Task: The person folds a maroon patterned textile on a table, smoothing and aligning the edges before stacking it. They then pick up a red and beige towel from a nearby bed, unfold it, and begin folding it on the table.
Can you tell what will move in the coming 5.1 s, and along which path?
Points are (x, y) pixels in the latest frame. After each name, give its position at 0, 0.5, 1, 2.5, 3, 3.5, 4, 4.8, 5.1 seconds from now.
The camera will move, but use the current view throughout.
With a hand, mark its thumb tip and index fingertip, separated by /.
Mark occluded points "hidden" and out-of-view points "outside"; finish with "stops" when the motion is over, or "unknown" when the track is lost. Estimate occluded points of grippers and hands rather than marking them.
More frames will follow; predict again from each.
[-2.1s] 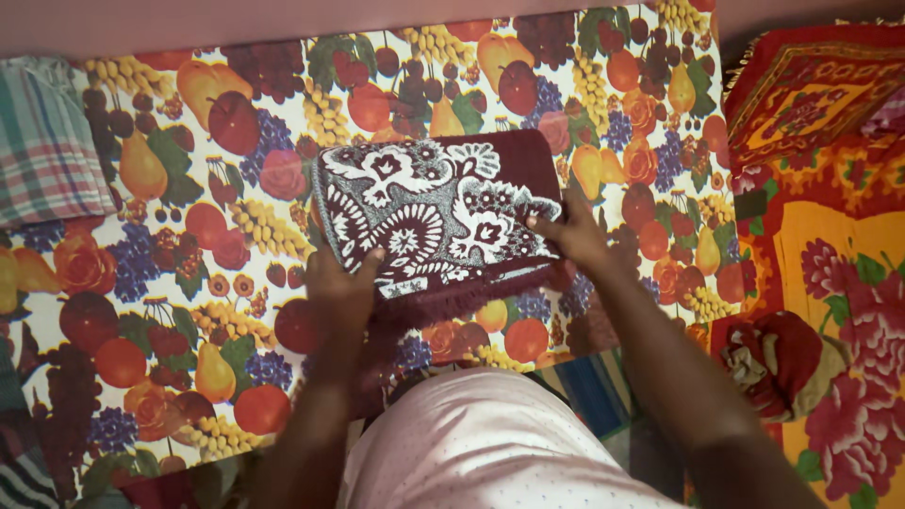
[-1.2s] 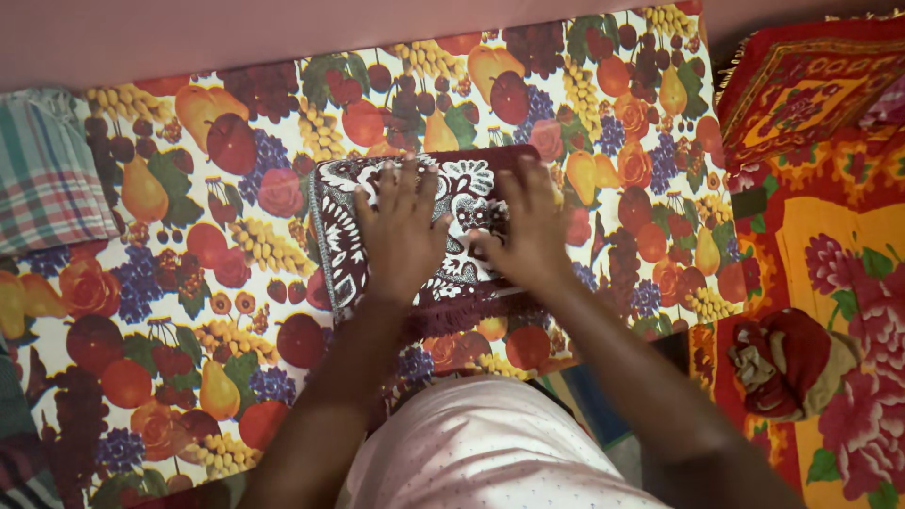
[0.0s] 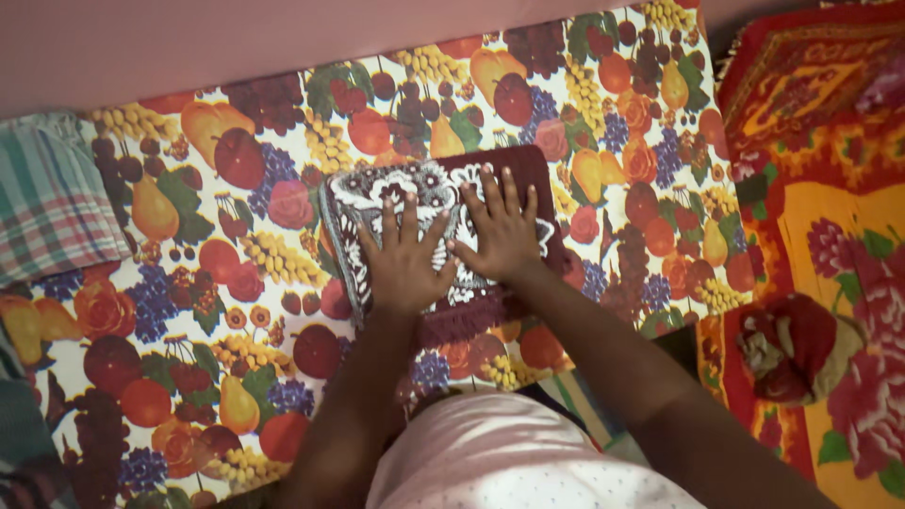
left hand: (453, 260)/(442, 212) (458, 271)/(432, 211) (455, 273)/(426, 212) (450, 267)/(432, 212) (450, 267)/(431, 213) (456, 268)/(436, 214) (493, 273)/(482, 224) (462, 289)/(422, 235) (502, 282)/(474, 224)
right hand: (448, 243)/(467, 183) (388, 244)/(408, 184) (386, 227)/(418, 152) (449, 216)/(501, 158) (457, 229)/(511, 174) (473, 235)/(525, 184) (492, 242)/(527, 195) stops

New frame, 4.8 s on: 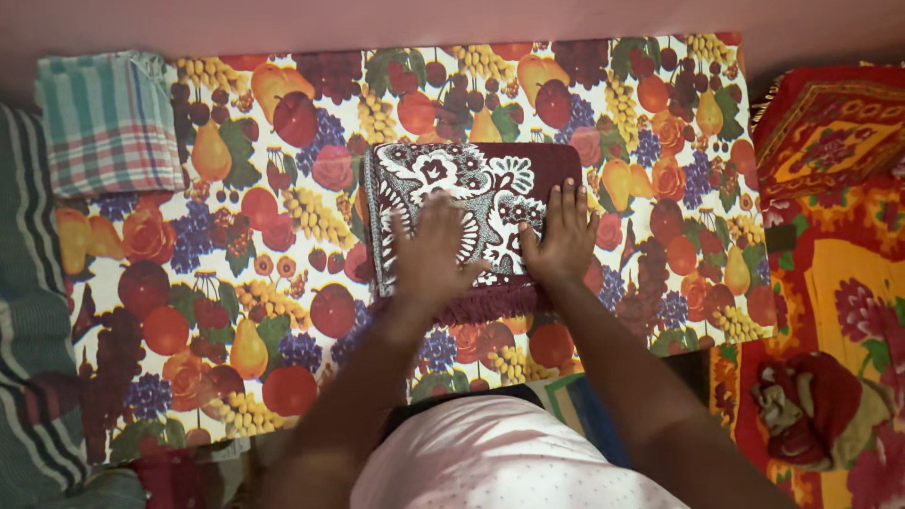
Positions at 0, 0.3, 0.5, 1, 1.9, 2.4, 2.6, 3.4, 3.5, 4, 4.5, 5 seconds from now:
maroon and white patterned textile: (477, 226) (477, 226) (477, 226) (477, 226) (477, 226) (478, 235) (475, 241) (397, 188) (379, 173) (312, 105) (305, 103) (312, 110)
left hand: (487, 262)/(454, 206) (527, 258)/(505, 201) (482, 248)/(456, 195) (436, 213)/(388, 168) (401, 201)/(347, 181) (404, 237)/(382, 237) (402, 243)/(387, 241) (319, 189)/(315, 195) (297, 166)/(299, 164) (228, 106)/(228, 121) (224, 103)/(217, 124) (222, 104)/(166, 86)
right hand: (524, 224)/(559, 187) (523, 226)/(556, 186) (527, 225)/(559, 185) (524, 226)/(556, 186) (524, 233)/(561, 192) (541, 217)/(587, 193) (555, 212)/(587, 209) (480, 168)/(485, 179) (465, 156)/(472, 166) (397, 76)/(412, 86) (384, 75)/(403, 84) (381, 75)/(405, 83)

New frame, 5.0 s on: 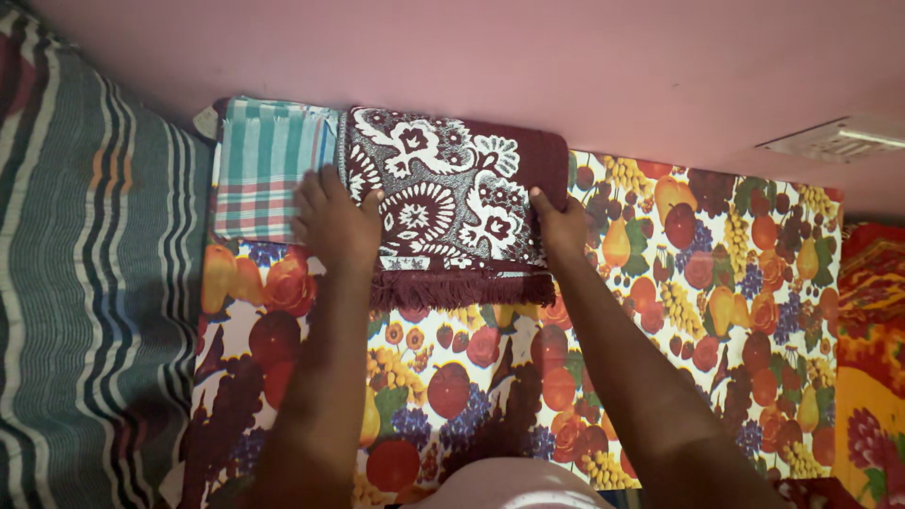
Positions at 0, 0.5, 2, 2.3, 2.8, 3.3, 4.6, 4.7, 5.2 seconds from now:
maroon and white patterned textile: (452, 206) (449, 210) (449, 210) (449, 210) (449, 210) (461, 233) (464, 278) (475, 300) (474, 383)
left hand: (380, 194)/(331, 169) (449, 231)/(430, 195) (540, 465)/(515, 417) (540, 464)/(514, 417) (527, 457)/(506, 423) (360, 287)/(338, 275) (386, 321)/(377, 308) (404, 338)/(393, 318) (410, 435)/(404, 407)
right hand: (535, 191)/(546, 195) (476, 228)/(502, 187) (570, 484)/(583, 431) (574, 495)/(586, 437) (573, 444)/(583, 417) (575, 283)/(580, 276) (557, 293)/(546, 288) (571, 306)/(559, 300) (565, 365)/(557, 352)

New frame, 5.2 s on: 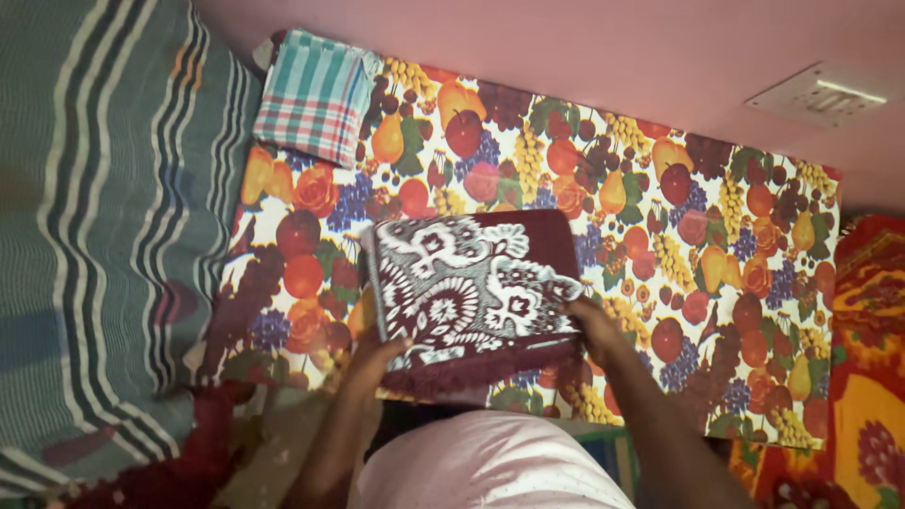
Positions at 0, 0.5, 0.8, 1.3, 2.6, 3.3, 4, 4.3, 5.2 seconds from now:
maroon and white patterned textile: (475, 297) (352, 310) (309, 312) (257, 268) (208, 224) (223, 236) (265, 277) stops
left hand: (408, 341)/(407, 320) (360, 384)/(354, 364) (344, 389)/(332, 367) (317, 350)/(303, 342) (305, 319)/(297, 314) (293, 323)/(283, 312) (396, 364)/(356, 354) (447, 388)/(407, 359) (499, 358)/(496, 312)
right hand: (564, 307)/(558, 299) (439, 236)/(438, 226) (396, 234)/(398, 219) (340, 195)/(347, 179) (317, 160)/(345, 146) (304, 296)/(305, 241) (440, 398)/(426, 347) (478, 406)/(472, 355) (508, 367)/(522, 334)

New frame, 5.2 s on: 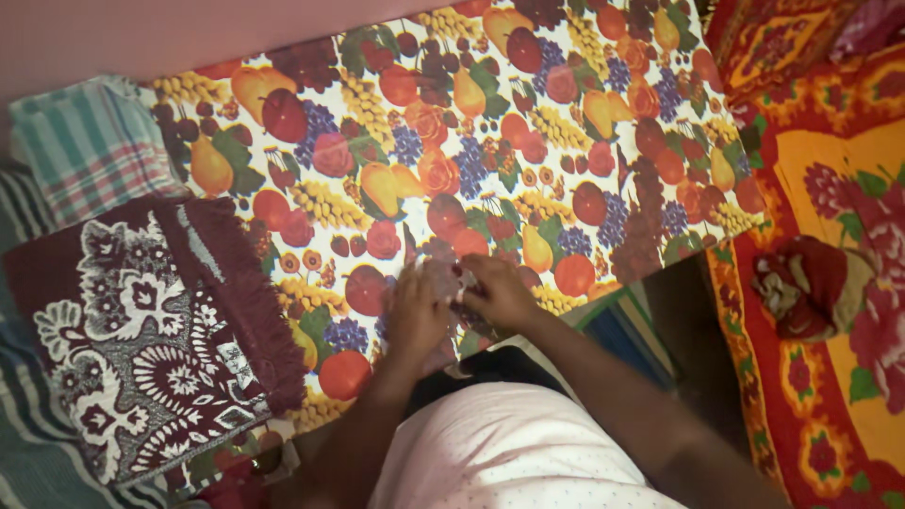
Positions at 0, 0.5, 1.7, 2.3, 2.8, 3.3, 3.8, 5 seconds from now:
red and beige towel: (812, 287) (812, 287) (812, 287) (812, 287) (812, 287) (812, 287) (812, 287) (833, 336)
left hand: (448, 297)/(425, 258) (517, 250)/(511, 226) (877, 297)/(893, 304) outside outside outside (849, 336)/(834, 341) (839, 365)/(832, 356)
right hand: (462, 301)/(464, 265) (523, 250)/(516, 233) outside outside outside outside (886, 370)/(870, 364) (829, 386)/(841, 385)

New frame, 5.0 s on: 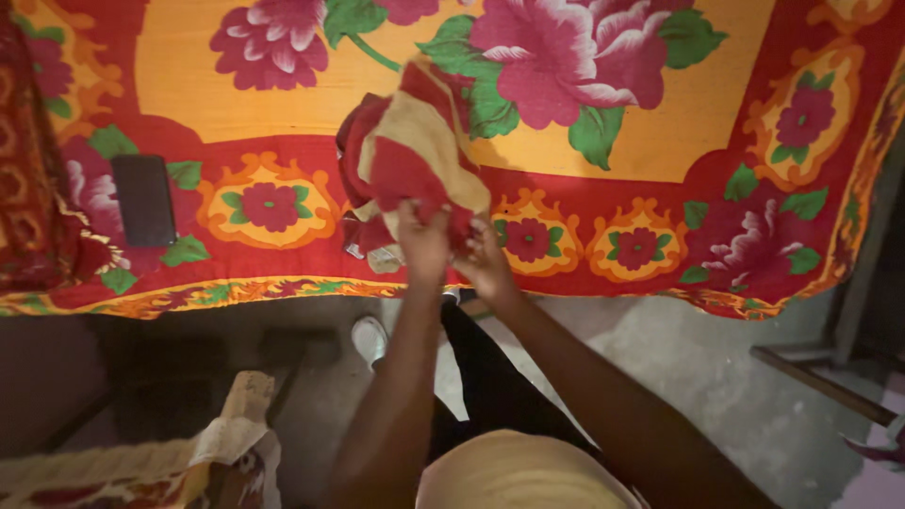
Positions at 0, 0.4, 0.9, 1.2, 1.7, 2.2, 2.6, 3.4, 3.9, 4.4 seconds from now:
red and beige towel: (413, 161) (423, 202) (450, 249) (533, 494) outside outside outside hidden hidden hidden
left hand: (443, 209)/(430, 202) (504, 278)/(484, 269) (534, 485)/(514, 430) outside/(410, 471) outside outside outside unknown
right hand: (453, 255)/(470, 216) (468, 272)/(464, 259) (527, 311)/(494, 305) outside/(745, 479) unknown

